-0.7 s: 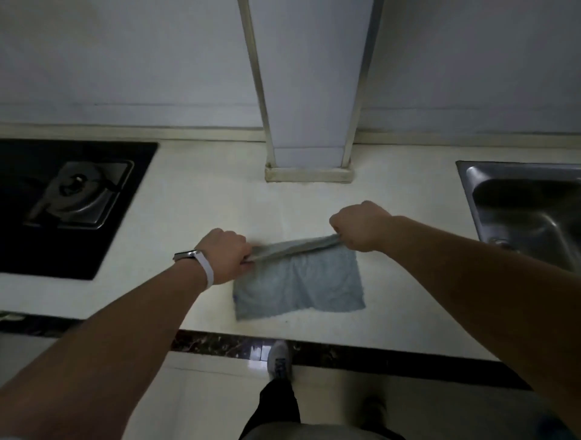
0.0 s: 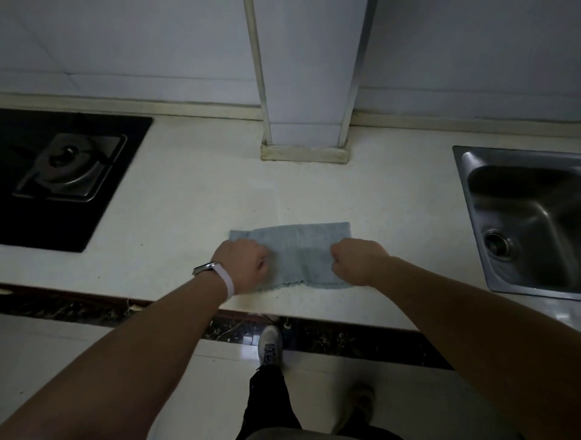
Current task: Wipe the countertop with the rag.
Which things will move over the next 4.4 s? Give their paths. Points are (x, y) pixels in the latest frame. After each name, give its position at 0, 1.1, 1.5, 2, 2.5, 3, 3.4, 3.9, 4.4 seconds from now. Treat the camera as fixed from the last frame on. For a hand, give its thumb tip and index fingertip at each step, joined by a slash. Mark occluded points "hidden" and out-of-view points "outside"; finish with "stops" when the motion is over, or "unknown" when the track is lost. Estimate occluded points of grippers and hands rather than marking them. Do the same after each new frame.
grey-blue rag: (295, 255) (255, 256) (250, 250) (253, 264) (308, 198) (389, 161) (392, 156) (392, 148) (408, 130)
left hand: (266, 258)/(259, 266) (260, 216)/(266, 215) (220, 242)/(234, 236) (242, 238)/(242, 236) (295, 178)/(295, 179) (371, 137)/(377, 143) (376, 127)/(380, 128) (382, 116)/(382, 118) (401, 114)/(399, 106)
right hand: (334, 260)/(337, 262) (278, 247)/(277, 240) (228, 268)/(234, 264) (268, 235)/(271, 229) (337, 186)/(336, 185) (419, 150)/(412, 150) (422, 136)/(413, 136) (409, 132)/(405, 126) (427, 111)/(422, 113)

